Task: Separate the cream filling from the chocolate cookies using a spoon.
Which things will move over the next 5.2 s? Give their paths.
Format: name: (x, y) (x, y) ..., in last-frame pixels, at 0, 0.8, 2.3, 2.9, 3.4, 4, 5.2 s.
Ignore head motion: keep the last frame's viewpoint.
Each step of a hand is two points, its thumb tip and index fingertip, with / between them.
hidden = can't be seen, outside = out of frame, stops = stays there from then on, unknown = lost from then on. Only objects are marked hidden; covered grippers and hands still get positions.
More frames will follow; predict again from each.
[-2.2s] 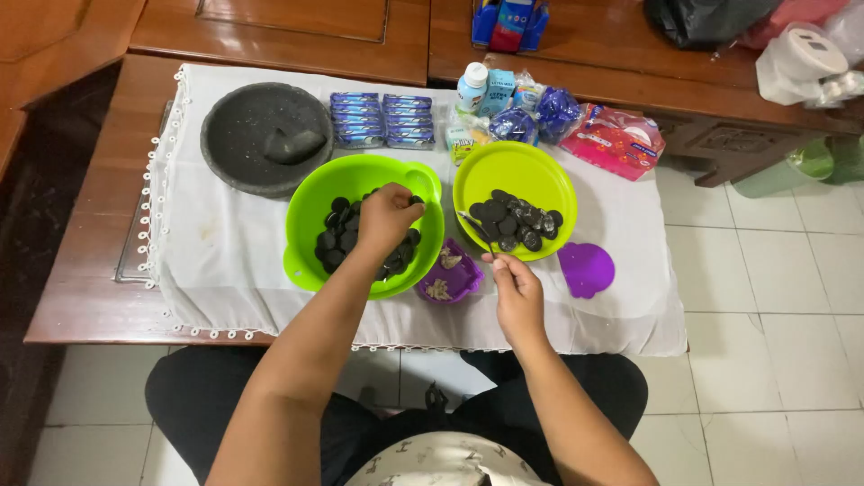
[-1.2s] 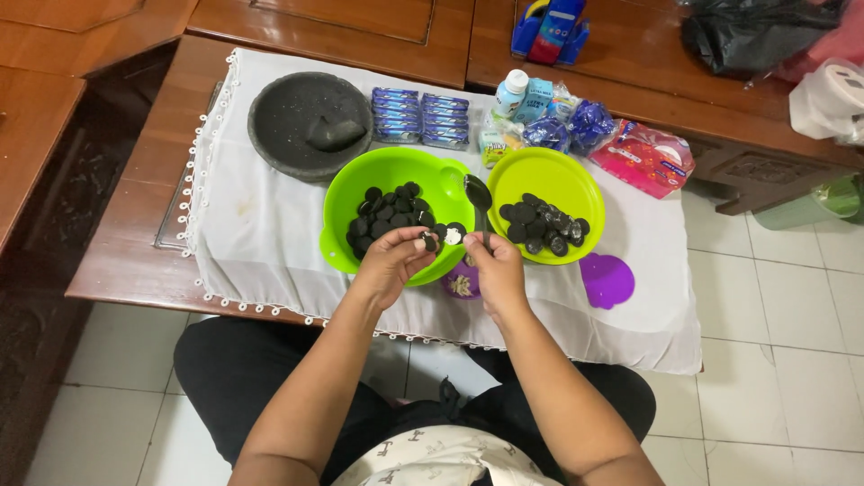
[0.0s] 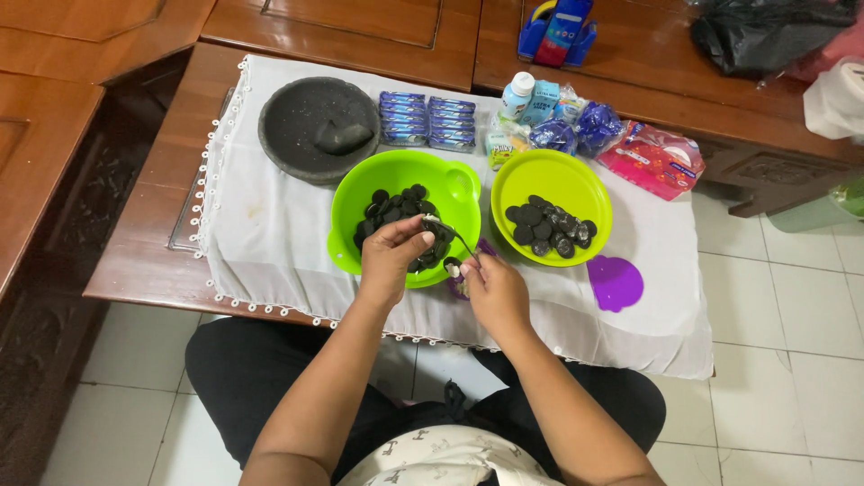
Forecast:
metal spoon: (456, 238) (552, 214) (457, 244) (464, 245) (475, 248) (473, 247) (492, 262)
chocolate cookie with cream: (454, 269) (517, 244) (437, 234) (438, 233) (444, 234) (449, 240) (481, 269)
plain chocolate cookie half: (431, 229) (514, 182) stops
left hand: (433, 236)/(421, 217) (508, 241)/(513, 224) (445, 249)/(427, 222) (448, 246)/(429, 222) (454, 250)/(435, 226) (459, 255)/(440, 230) (486, 281)/(478, 262)
right hand: (463, 269)/(467, 267) (526, 243)/(528, 248) (477, 274)/(466, 271) (487, 278)/(474, 274) (496, 277)/(483, 272) (495, 278)/(484, 272) (508, 284)/(502, 295)

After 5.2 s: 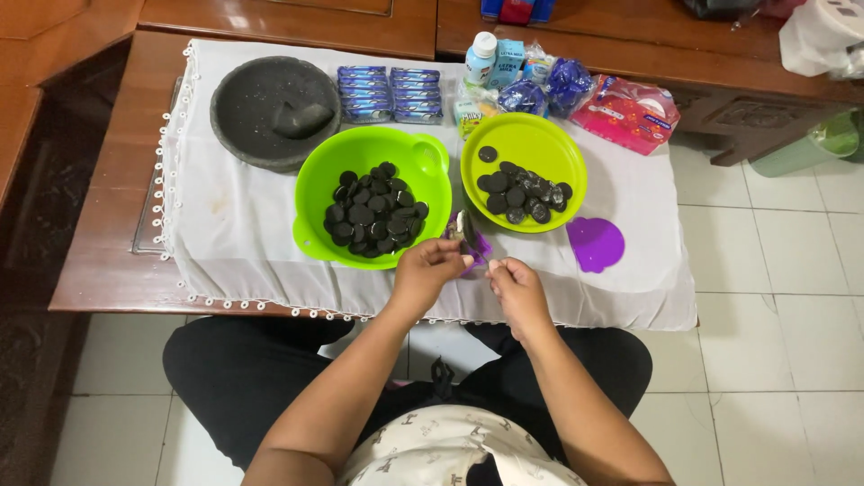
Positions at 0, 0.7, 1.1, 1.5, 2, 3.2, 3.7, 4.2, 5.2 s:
metal spoon: (474, 243) (479, 284) (478, 270) (480, 267) (479, 272) (486, 270) (467, 282) (472, 292) (470, 271)
chocolate cookie with cream: (463, 251) (452, 249) (445, 267) (438, 267) (461, 264) (450, 270) (453, 270) (443, 265) (442, 265)
left hand: (469, 262)/(460, 244) (460, 254)/(451, 247) (450, 278)/(438, 263) (446, 276)/(434, 264) (469, 263)/(464, 263) (456, 282)/(444, 266) (462, 275)/(455, 267) (452, 269)/(445, 264) (445, 270)/(438, 263)
right hand: (492, 264)/(487, 275) (500, 294)/(497, 301) (506, 285)/(499, 278) (502, 286)/(496, 282) (497, 296)/(488, 289) (504, 294)/(493, 292) (486, 300)/(477, 298) (496, 311)/(488, 310) (495, 296)/(484, 286)

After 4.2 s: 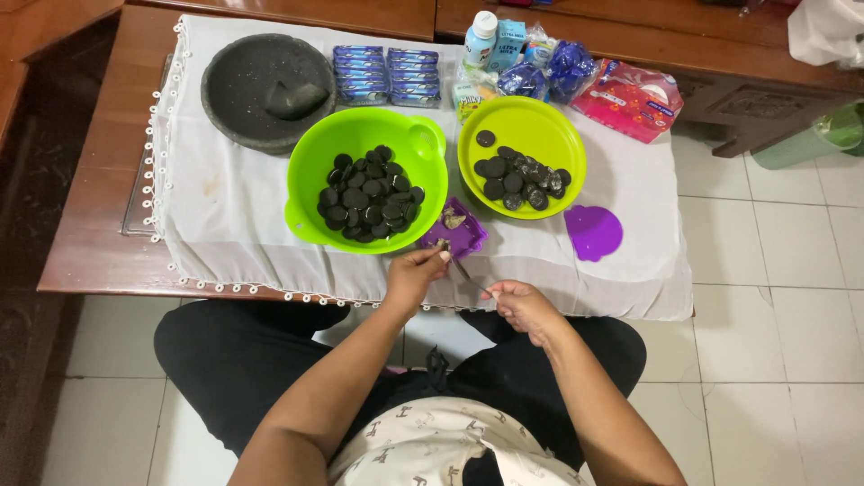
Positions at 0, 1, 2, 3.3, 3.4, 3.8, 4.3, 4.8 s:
metal spoon: (470, 277) (468, 256) (473, 258) (477, 261) (478, 261) (479, 251) (487, 260) (473, 247)
chocolate cookie with cream: (441, 248) (440, 249) (442, 248) (443, 250) (443, 254) (428, 252) (474, 224) hidden
left hand: (450, 253)/(444, 248) (444, 254)/(437, 247) (446, 255)/(440, 247) (446, 259)/(442, 247) (445, 262)/(443, 250) (432, 255)/(428, 244) (480, 233)/(473, 215) (413, 180)/(411, 166)
right hand: (494, 296)/(485, 295) (494, 281)/(483, 271) (498, 284)/(488, 275) (502, 286)/(492, 277) (501, 284)/(490, 275) (500, 273)/(491, 270) (505, 276)/(494, 266) (477, 271)/(478, 258)

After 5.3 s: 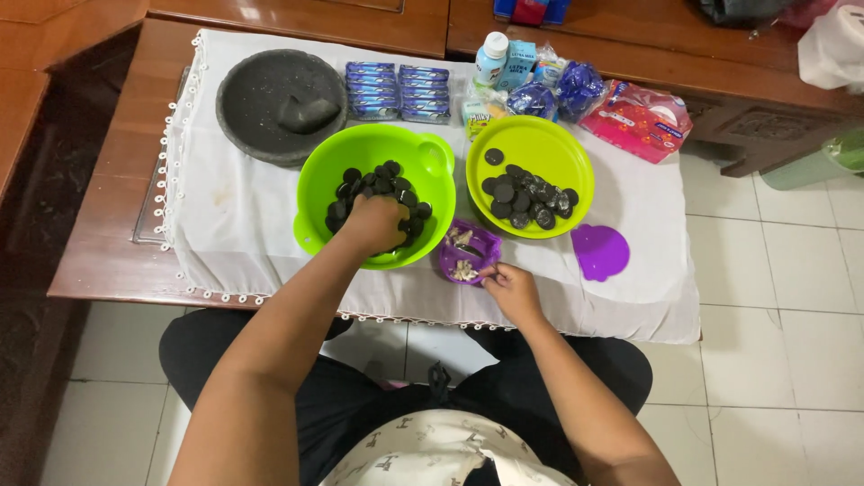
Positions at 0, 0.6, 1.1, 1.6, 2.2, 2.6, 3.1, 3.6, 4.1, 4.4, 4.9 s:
metal spoon: (477, 259) (475, 234) (421, 207) (467, 185) (513, 169) (425, 229) (422, 225) (440, 224) (470, 228) (503, 228) (538, 209)
chocolate cookie with cream: hidden (403, 208) (417, 225) (417, 226) (409, 219) (402, 211) (403, 211) (418, 213) (447, 216) (478, 219) hidden
plain chocolate cookie half: hidden hidden hidden (436, 213) (490, 162) (523, 131) stops
left hand: (404, 233)/(404, 224) (404, 215)/(401, 202) (414, 223)/(411, 217) (418, 228)/(417, 214) (409, 231)/(405, 206) (411, 226)/(393, 199) (412, 223)/(395, 199) (425, 225)/(409, 201) (452, 229)/(440, 203) (489, 234)/(480, 204) (403, 169)/(400, 162)
right hand: (481, 282)/(476, 272) (458, 258)/(457, 242) (417, 234)/(418, 226) (443, 215)/(445, 212) (527, 198)/(507, 199) (451, 261)/(437, 253) (445, 257)/(432, 249) (461, 255)/(447, 248) (490, 257)/(480, 248) (528, 251)/(517, 243) (545, 248)/(533, 238)

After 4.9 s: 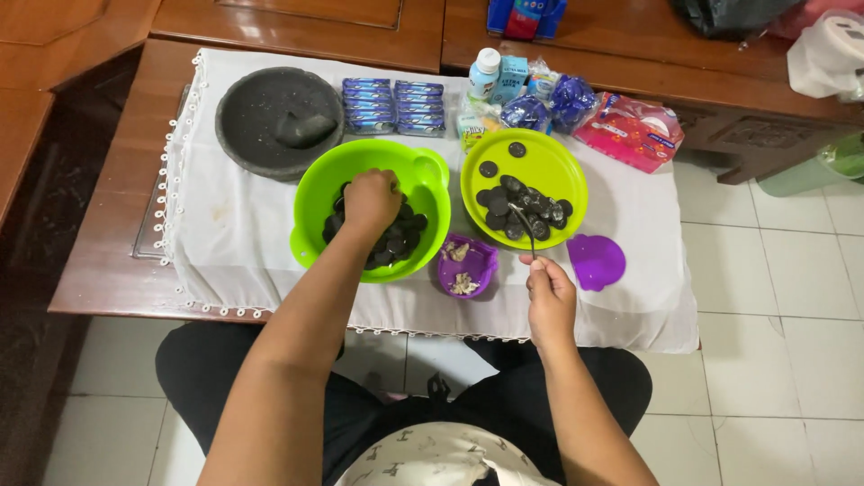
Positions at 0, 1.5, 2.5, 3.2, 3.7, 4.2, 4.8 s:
metal spoon: (527, 228) (428, 240) (523, 193) (447, 261) stops
left hand: (395, 191)/(392, 183) (424, 255)/(426, 252) (410, 251)/(421, 241) (421, 257)/(413, 232) (426, 260)/(412, 234) (425, 253)/(412, 230) (428, 253)/(413, 228)
right hand: (535, 265)/(523, 256) (432, 263)/(435, 246) (504, 224)/(500, 224) (470, 290)/(454, 284) (464, 293)/(451, 290) (458, 284)/(445, 279) (465, 282)/(449, 278)

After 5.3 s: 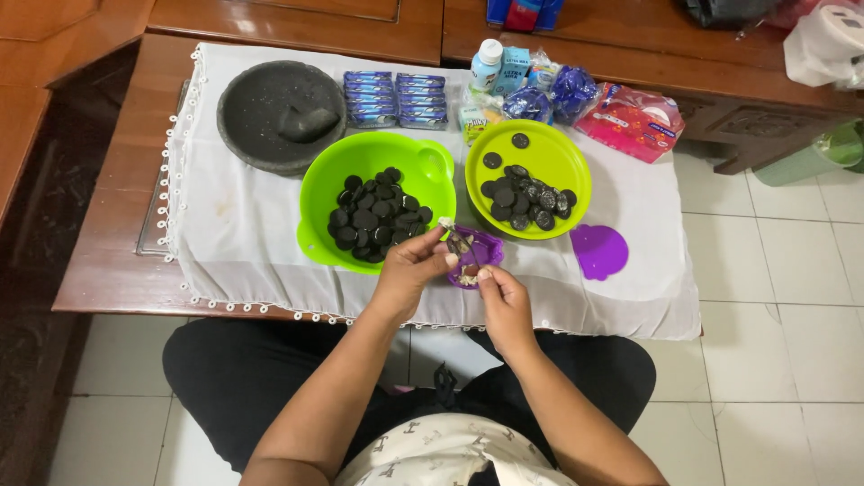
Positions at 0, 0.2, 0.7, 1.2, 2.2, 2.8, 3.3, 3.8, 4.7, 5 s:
metal spoon: (462, 243) (473, 237) (520, 231) (548, 224) (456, 231) (461, 225) (453, 221) (446, 232) (500, 215) (560, 167)
chocolate cookie with cream: (450, 243) (462, 254) (495, 232) hidden hidden hidden hidden hidden hidden hidden
chocolate cookie with cream: hidden hidden hidden hidden (452, 246) (457, 237) (445, 233) (432, 235) (457, 246) (456, 242)
left hand: (455, 260)/(442, 228) (464, 272)/(455, 237) (498, 248)/(492, 217) (421, 178)/(416, 165) (450, 238)/(450, 231) (463, 251)/(452, 229) (451, 243)/(443, 228) (440, 244)/(424, 231) (459, 252)/(462, 245) (454, 251)/(459, 239)
right hand: (481, 270)/(469, 269) (489, 263)/(475, 268) (527, 263)/(513, 262) (552, 259)/(538, 254) (456, 258)/(461, 239) (464, 251)/(464, 241) (477, 250)/(465, 241) (476, 260)/(463, 258) (491, 242)/(487, 238) (539, 201)/(536, 198)

